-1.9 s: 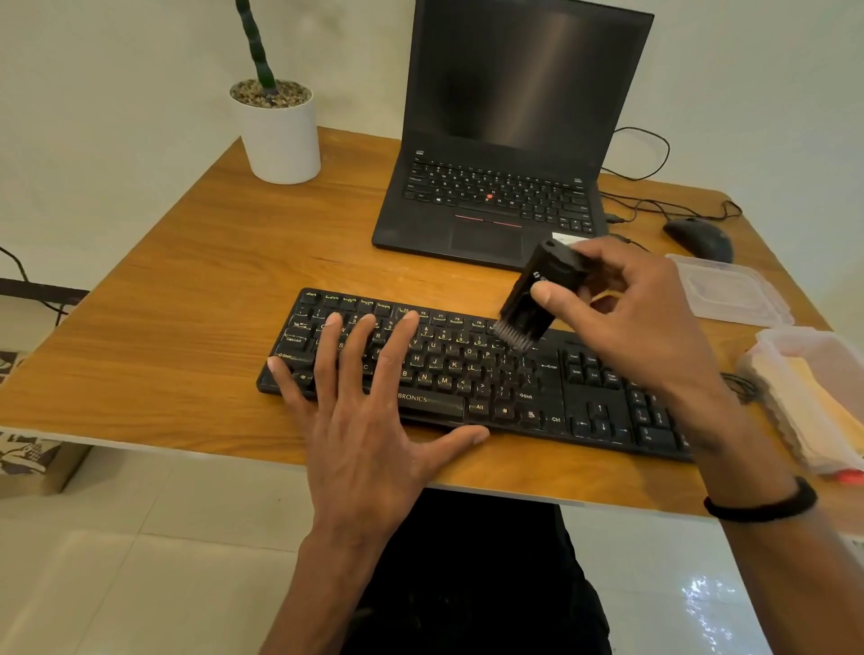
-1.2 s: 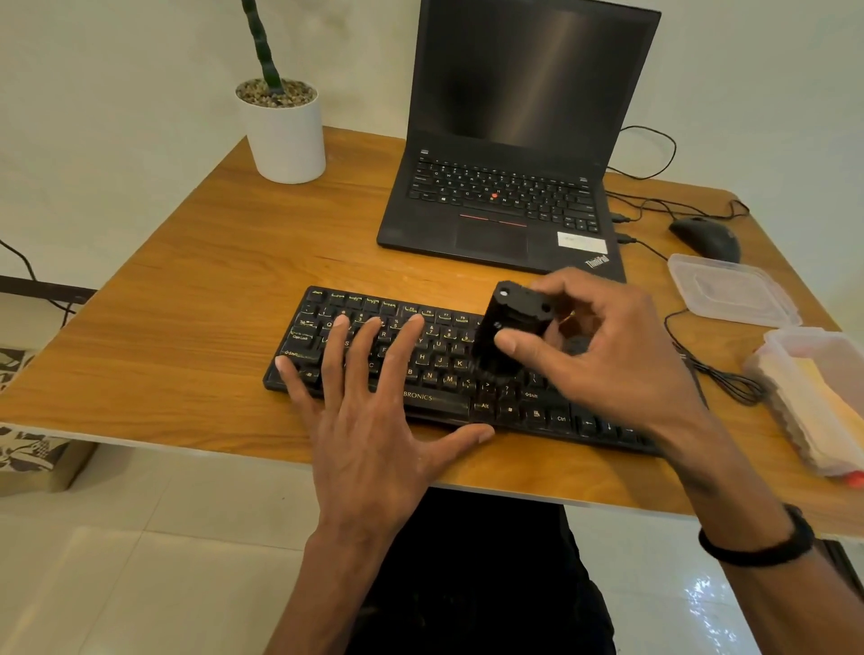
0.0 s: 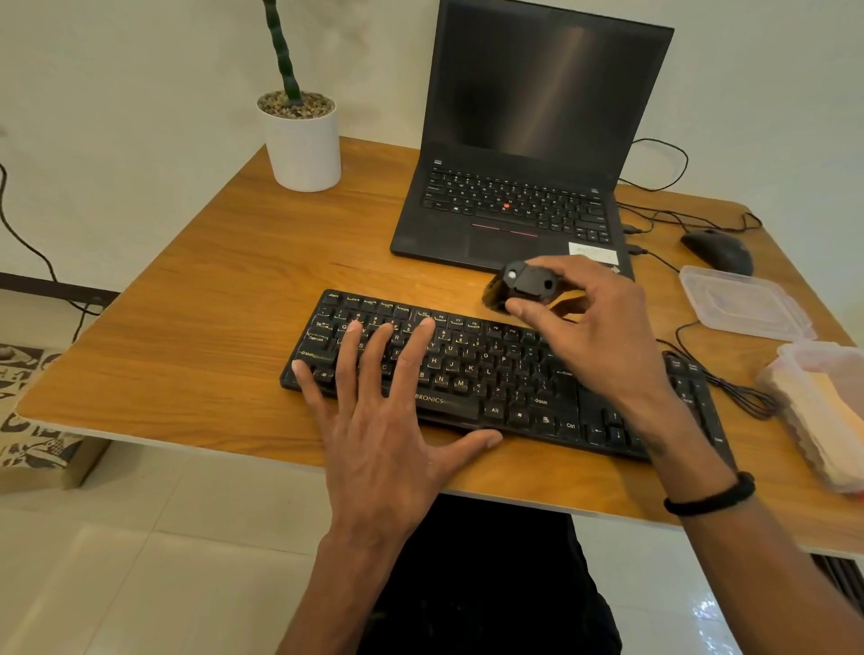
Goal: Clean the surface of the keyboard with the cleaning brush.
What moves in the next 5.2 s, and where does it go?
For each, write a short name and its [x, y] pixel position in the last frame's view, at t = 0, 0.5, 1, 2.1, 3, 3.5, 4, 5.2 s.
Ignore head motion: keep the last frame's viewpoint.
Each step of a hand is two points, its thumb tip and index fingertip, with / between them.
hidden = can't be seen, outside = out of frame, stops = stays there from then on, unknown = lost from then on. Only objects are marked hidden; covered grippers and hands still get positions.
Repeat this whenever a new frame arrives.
black cleaning brush: [518, 286] [480, 364] [474, 359] [467, 299] [479, 336] [372, 322] [290, 303] [395, 270]
left hand: [506, 434]/[424, 319] [505, 436]/[417, 314] [504, 434]/[411, 312] [506, 435]/[409, 307] [407, 418]/[269, 293] [398, 416]/[266, 296] [396, 411]/[232, 296] [393, 412]/[230, 293]
right hand: [512, 307]/[524, 266] [483, 354]/[485, 338] [464, 374]/[470, 329] [464, 307]/[471, 271] [483, 333]/[488, 299] [364, 324]/[363, 291] [286, 306]/[295, 265] [384, 269]/[401, 234]

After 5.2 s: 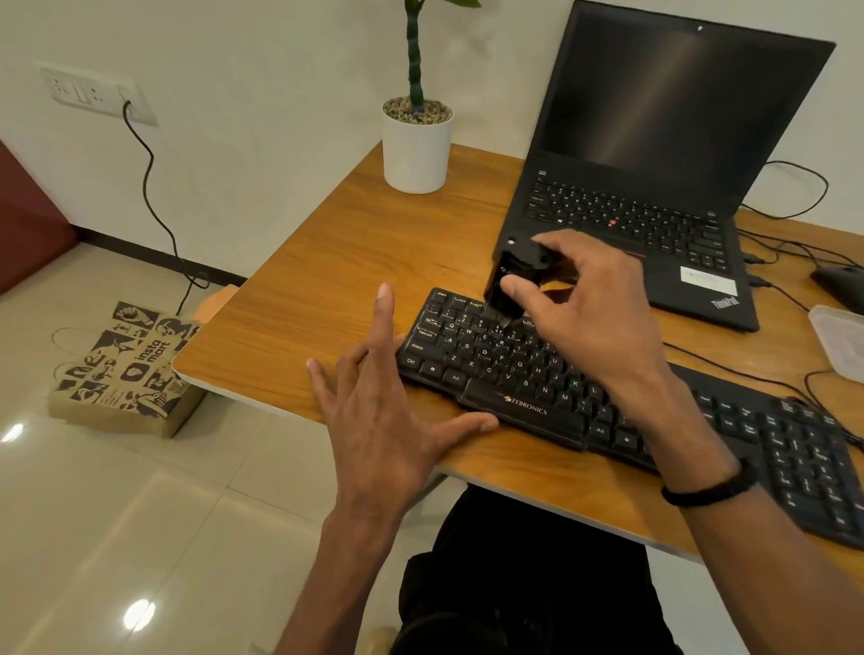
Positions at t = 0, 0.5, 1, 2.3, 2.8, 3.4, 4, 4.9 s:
black cleaning brush: [517, 278] [472, 268] [444, 285] [507, 254] [541, 258] [566, 283] [587, 295] [586, 308]
left hand: [507, 418]/[371, 284] [505, 422]/[396, 257] [500, 414]/[386, 257] [500, 413]/[388, 257] [519, 406]/[419, 239] [460, 288]/[446, 225] stops
right hand: [507, 277]/[526, 244] [468, 272]/[479, 247] [443, 277]/[453, 255] [499, 246]/[518, 226] [530, 249]/[551, 233] [556, 264]/[582, 258] [581, 277]/[607, 279] [583, 316]/[587, 266]

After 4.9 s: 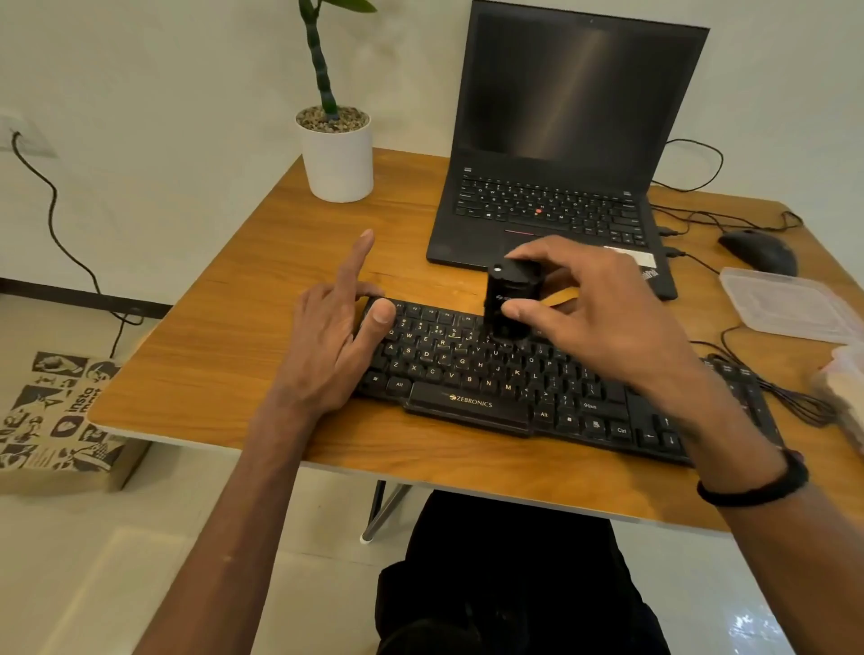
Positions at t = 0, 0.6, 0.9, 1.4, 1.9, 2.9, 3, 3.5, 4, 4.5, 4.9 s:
black cleaning brush: [510, 298] [486, 298] [439, 286] [415, 286] [418, 331] [454, 345] [468, 298] [452, 283] [402, 355] [385, 314] [361, 319]
left hand: [378, 297]/[368, 234] [377, 296]/[362, 229] [375, 294]/[362, 229] [340, 268]/[349, 222] [325, 268]/[338, 222] [370, 288]/[365, 235] [370, 288]/[364, 233] [367, 288]/[362, 233] [365, 286]/[359, 231] [336, 272]/[362, 244] [315, 270]/[329, 221]
right hand: [509, 307]/[506, 258] [472, 302]/[460, 257] [434, 292]/[431, 251] [404, 292]/[403, 250] [419, 324]/[416, 293] [452, 344]/[456, 312] [466, 304]/[473, 268] [441, 290]/[449, 258] [405, 343]/[409, 325] [388, 300]/[400, 287] [359, 302]/[375, 288]

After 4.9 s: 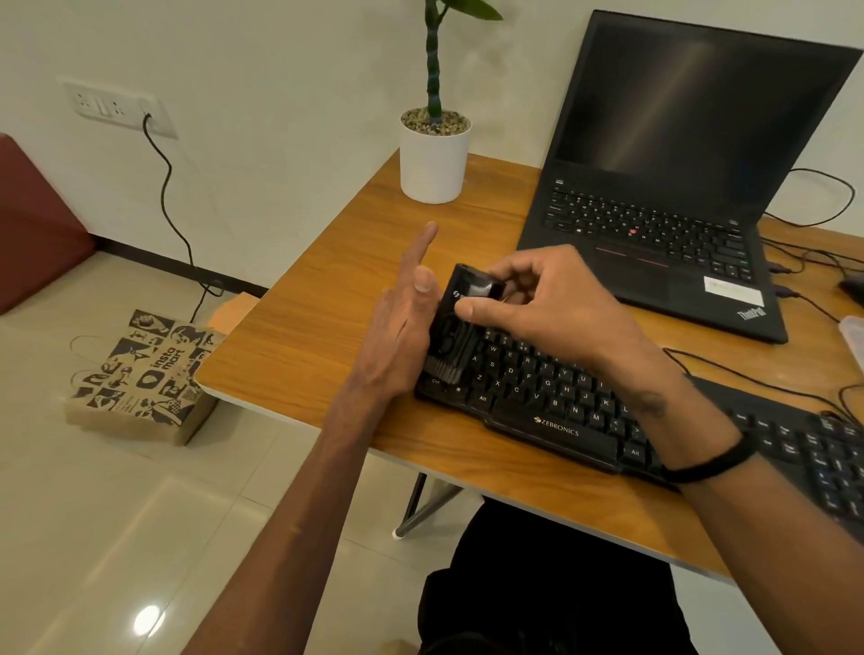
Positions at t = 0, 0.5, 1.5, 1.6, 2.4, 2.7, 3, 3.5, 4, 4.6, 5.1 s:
black cleaning brush: [458, 321] [506, 349] [608, 320] [643, 294] [689, 322] [733, 422] [737, 376] [772, 446] [854, 449] outside outside
left hand: [428, 269]/[436, 222] [480, 306]/[468, 240] [548, 444]/[517, 267] [550, 443]/[518, 269] [624, 478]/[613, 300] [639, 479]/[633, 300] [673, 498]/[680, 312] [700, 514]/[716, 325] [733, 523]/[739, 326] [753, 530]/[768, 330] [788, 537]/[795, 337]
right hand: [460, 305]/[474, 293] [509, 329]/[514, 312] [603, 312]/[613, 283] [619, 304]/[636, 267] [671, 317]/[684, 286] [711, 389]/[704, 365] [716, 358]/[717, 330] [750, 421]/[736, 391] [824, 407]/[812, 383] [834, 417]/outside outside

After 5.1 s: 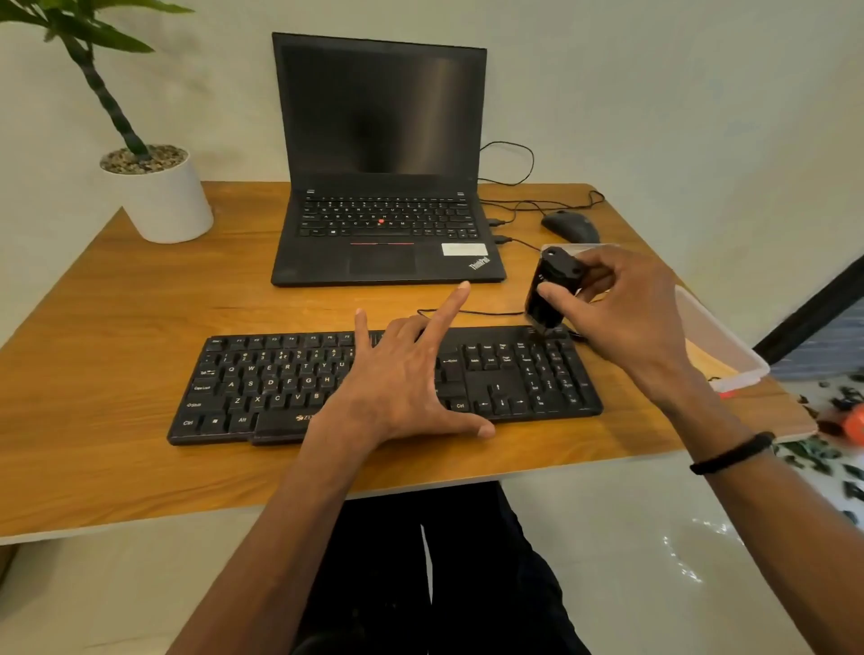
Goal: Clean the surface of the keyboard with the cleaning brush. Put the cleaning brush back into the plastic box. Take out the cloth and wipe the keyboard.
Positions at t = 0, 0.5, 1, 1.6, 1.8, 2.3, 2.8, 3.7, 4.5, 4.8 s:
black cleaning brush: [552, 289] [572, 334] [620, 359] [576, 325] [507, 309] [232, 341] [110, 385] [119, 394] stops
yellow cloth: [706, 362] [706, 362] [706, 362] [706, 362] [706, 362] [706, 362] [706, 362] [706, 362] [663, 328] [683, 305]
left hand: [500, 426]/[461, 277] [497, 427]/[457, 278] [497, 429]/[458, 278] [513, 354]/[478, 322] [471, 334]/[483, 347] [193, 356]/[225, 358] [52, 381]/[94, 382] [442, 267]/[439, 248] [687, 351]/[673, 331] [694, 338]/[679, 309]
right hand: [543, 283]/[565, 260] [574, 318]/[595, 304] [612, 349]/[644, 335] [605, 332]/[596, 327] [528, 321]/[523, 317] [215, 364]/[249, 335] [57, 446]/[105, 423] [433, 301]/[432, 246] [675, 349]/[682, 339] [699, 314]/[711, 313]

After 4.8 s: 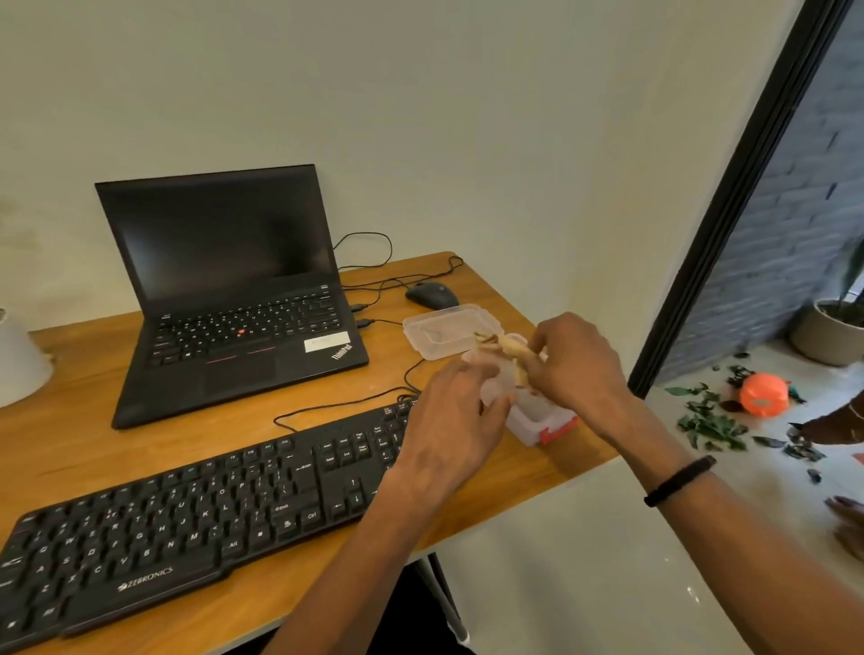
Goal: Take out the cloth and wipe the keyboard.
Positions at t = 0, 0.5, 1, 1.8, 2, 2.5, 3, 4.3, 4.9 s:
yellow cloth: [508, 357] [395, 394] [375, 334] [314, 432] [321, 440] [296, 438] [300, 456] [390, 508] [374, 435]
left hand: [510, 389]/[499, 363] [363, 361]/[377, 364] [344, 521]/[321, 485] [337, 514]/[291, 431] [339, 520]/[273, 422] [332, 527]/[212, 415] [333, 526]/[221, 415] [338, 524]/[231, 422] [334, 507]/[224, 416]
right hand: [524, 360]/[533, 358] [416, 376]/[394, 365] [404, 352]/[392, 337] [311, 462]/[292, 429] [344, 462]/[311, 426] [303, 461]/[276, 417] [317, 484]/[273, 441] [445, 518]/[372, 509] [415, 455]/[380, 424]

